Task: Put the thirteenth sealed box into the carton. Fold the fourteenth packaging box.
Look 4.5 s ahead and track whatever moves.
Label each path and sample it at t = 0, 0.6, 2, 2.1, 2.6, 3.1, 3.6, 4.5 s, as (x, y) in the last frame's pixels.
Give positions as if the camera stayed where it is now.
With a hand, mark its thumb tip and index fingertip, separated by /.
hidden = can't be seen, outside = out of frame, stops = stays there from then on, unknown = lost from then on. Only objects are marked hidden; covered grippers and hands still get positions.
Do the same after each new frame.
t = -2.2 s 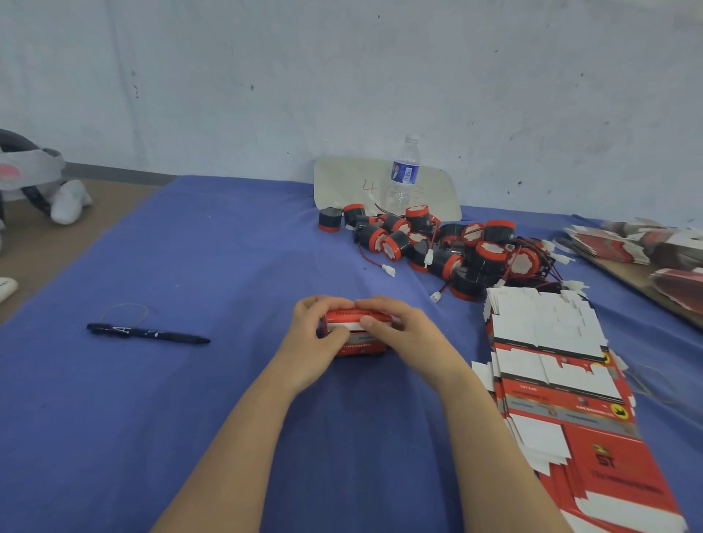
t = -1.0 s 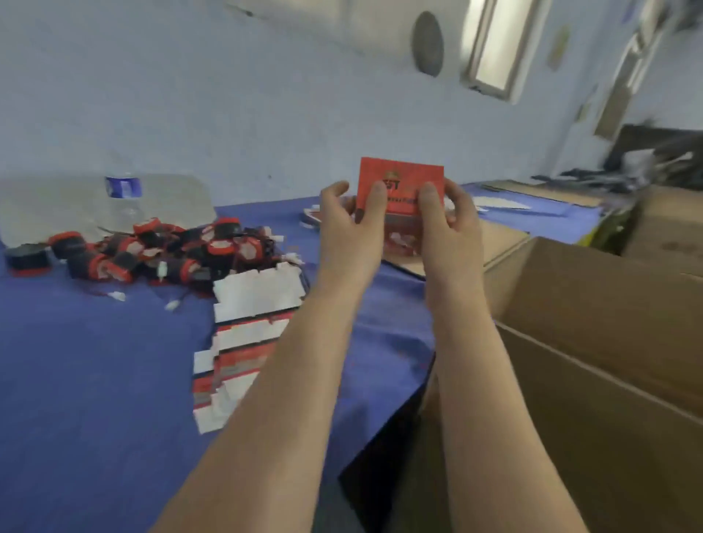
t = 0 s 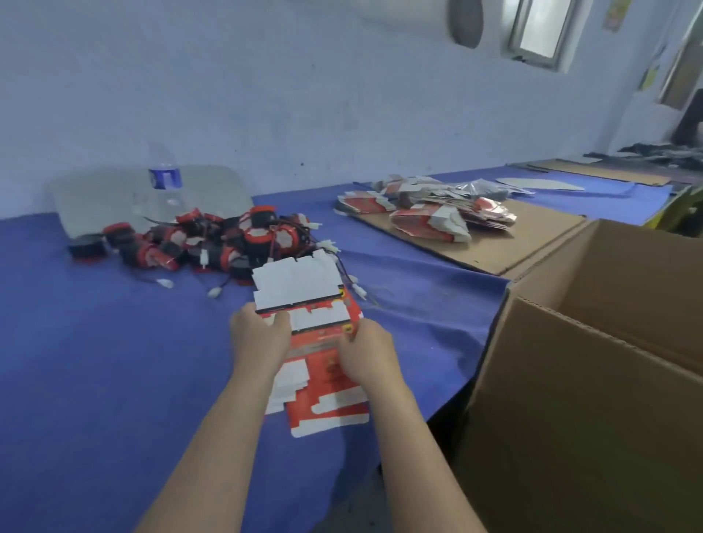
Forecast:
red packaging box: (315, 349) (312, 328) (16, 345) (24, 345) (45, 359) (45, 369) (34, 374) (53, 385)
left hand: (281, 313)/(274, 313) (282, 308)/(268, 287) outside outside (5, 354)/(3, 325) (8, 333)/(28, 331) outside/(1, 355) outside/(12, 338)
right hand: (346, 333)/(345, 340) (345, 318)/(352, 291) (60, 288)/(39, 302) (61, 295)/(56, 300) (85, 323)/(68, 299) (68, 315)/(60, 350) (46, 299)/(28, 332) (41, 341)/(40, 354)

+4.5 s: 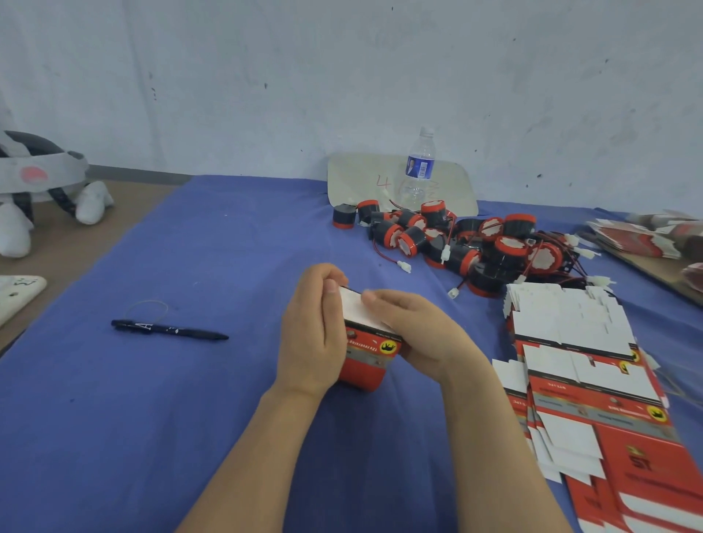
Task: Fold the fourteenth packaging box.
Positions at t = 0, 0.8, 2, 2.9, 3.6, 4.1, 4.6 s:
red packaging box: (366, 339) (373, 309) (351, 319) (348, 328) (350, 286) (351, 300) (345, 291)
left hand: (330, 281)/(345, 283) (375, 301)/(339, 265) (302, 278)/(322, 314) (322, 271)/(326, 292) (309, 257)/(345, 263) (330, 268)/(352, 282) (305, 263)/(339, 257)
right hand: (355, 292)/(345, 302) (404, 283)/(375, 278) (392, 300)/(392, 304) (360, 281)/(358, 293) (393, 264)/(368, 286) (404, 265)/(390, 307) (428, 290)/(411, 292)

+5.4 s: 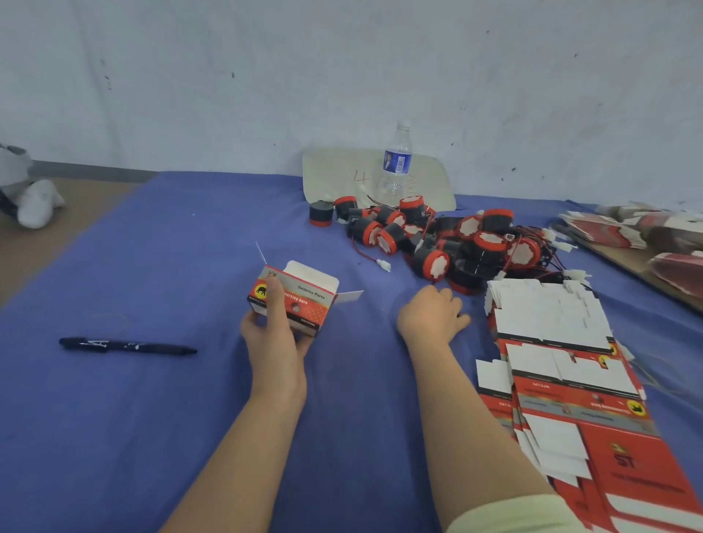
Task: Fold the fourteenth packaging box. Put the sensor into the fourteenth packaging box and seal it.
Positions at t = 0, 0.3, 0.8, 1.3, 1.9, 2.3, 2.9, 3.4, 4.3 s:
red packaging box: (297, 297) (292, 287) (333, 286) (343, 322) (343, 333) (346, 333) (326, 324) stops
red and black wired sensor: (432, 262) (403, 294) (405, 288) (354, 267) (335, 326) (337, 326) (320, 323) stops
left hand: (273, 279)/(276, 285) (262, 273)/(280, 277) (327, 285)/(325, 288) (349, 349)/(335, 323) (362, 344)/(353, 328) (338, 318)/(339, 319) (324, 314)/(319, 313) (327, 313)/(311, 311) (325, 313)/(310, 314)
right hand: (418, 308)/(429, 295) (371, 350)/(382, 362) (384, 293)/(413, 277) (366, 258)/(350, 239) (355, 308)/(344, 303) (364, 303)/(358, 305) (350, 321)/(335, 321) (346, 287)/(370, 260) (359, 301)/(355, 291)

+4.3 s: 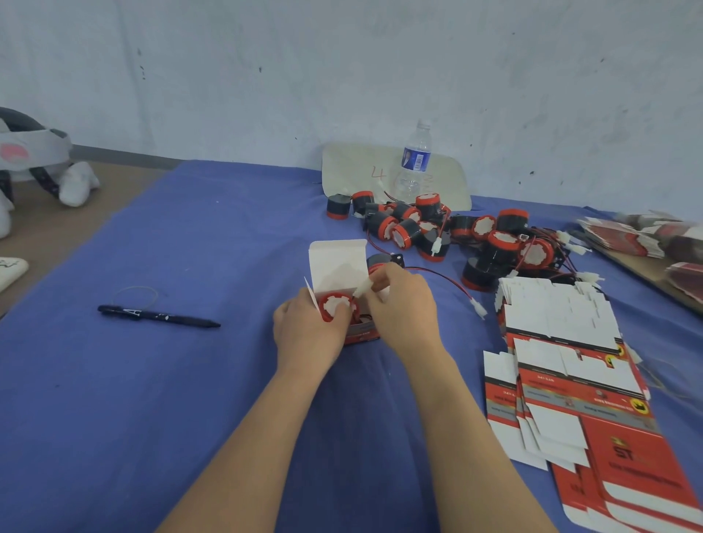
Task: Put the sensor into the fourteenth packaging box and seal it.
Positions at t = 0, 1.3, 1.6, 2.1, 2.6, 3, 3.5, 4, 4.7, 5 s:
red and black wired sensor: (338, 307) (342, 307) (342, 307) (339, 309) (345, 309) (348, 310) (346, 311) (353, 307) stops
left hand: (341, 298)/(325, 299) (343, 300)/(327, 301) (346, 299)/(332, 299) (354, 295)/(327, 302) (337, 300)/(327, 301) (339, 298)/(329, 304) (338, 299)/(329, 303) (365, 282)/(335, 261) (334, 296)/(323, 279) (334, 293)/(327, 280)
right hand: (373, 288)/(370, 279) (402, 263)/(402, 259) (393, 275)/(390, 279) (371, 301)/(362, 306) (378, 290)/(377, 292) (384, 295)/(377, 297) (389, 304)/(368, 304) (376, 294)/(382, 315) (381, 272)/(370, 297) (359, 295)/(365, 271)

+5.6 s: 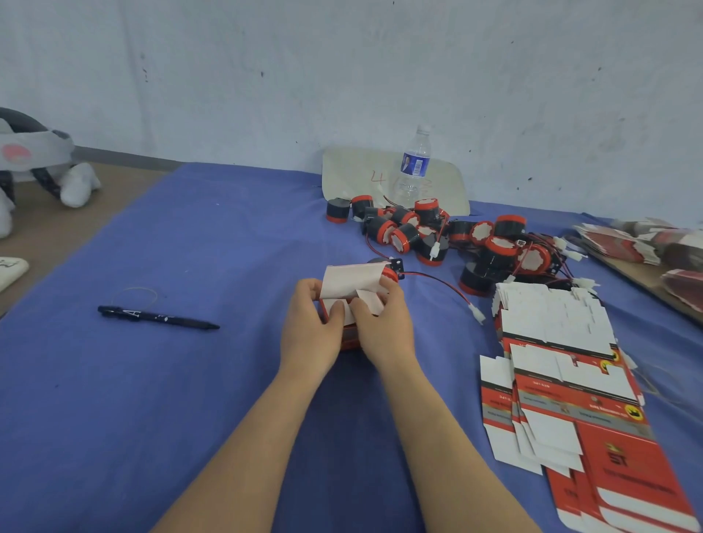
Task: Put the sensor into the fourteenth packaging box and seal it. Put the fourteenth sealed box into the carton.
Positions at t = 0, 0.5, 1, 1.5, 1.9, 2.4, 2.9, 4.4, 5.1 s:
red packaging box: (583, 422) (583, 422) (583, 422) (583, 422) (583, 422) (583, 422) (583, 422) (583, 422) (580, 394)
left hand: (337, 300)/(329, 285) (337, 300)/(328, 285) (333, 301)/(323, 287) (328, 298)/(318, 284) (314, 304)/(334, 302) (352, 316)/(350, 296) (335, 315)/(355, 294) outside (562, 367)/(539, 350)
right hand: (358, 297)/(376, 271) (363, 294)/(375, 286) (369, 297)/(368, 282) (350, 305)/(347, 304) (361, 318)/(345, 282) (361, 312)/(352, 294) (358, 316)/(347, 297) unknown

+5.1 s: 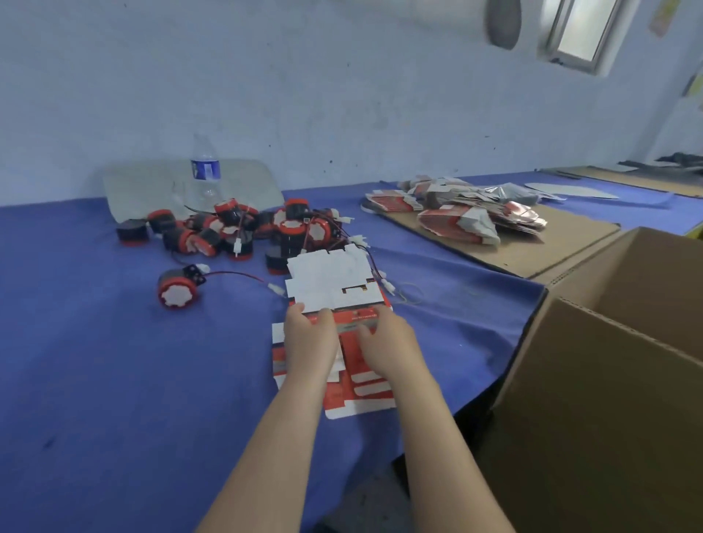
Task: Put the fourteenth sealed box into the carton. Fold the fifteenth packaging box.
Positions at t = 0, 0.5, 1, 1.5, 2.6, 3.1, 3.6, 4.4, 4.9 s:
red packaging box: (341, 324) (305, 257) (94, 275) (98, 300) (132, 295) (129, 300) (113, 310) (136, 308) (132, 316)
left hand: (319, 311)/(311, 304) (302, 254)/(278, 244) (81, 271)/(46, 277) (60, 288)/(41, 307) (82, 277)/(116, 263) (103, 314)/(94, 277) (79, 299)/(81, 277) (109, 308)/(108, 279) (67, 301)/(95, 282)
right hand: (366, 325)/(364, 316) (336, 264)/(351, 233) (133, 272)/(144, 248) (134, 288)/(145, 288) (140, 272)/(157, 245) (154, 288)/(149, 255) (126, 288)/(104, 283) (154, 298)/(123, 277) (119, 303)/(121, 279)

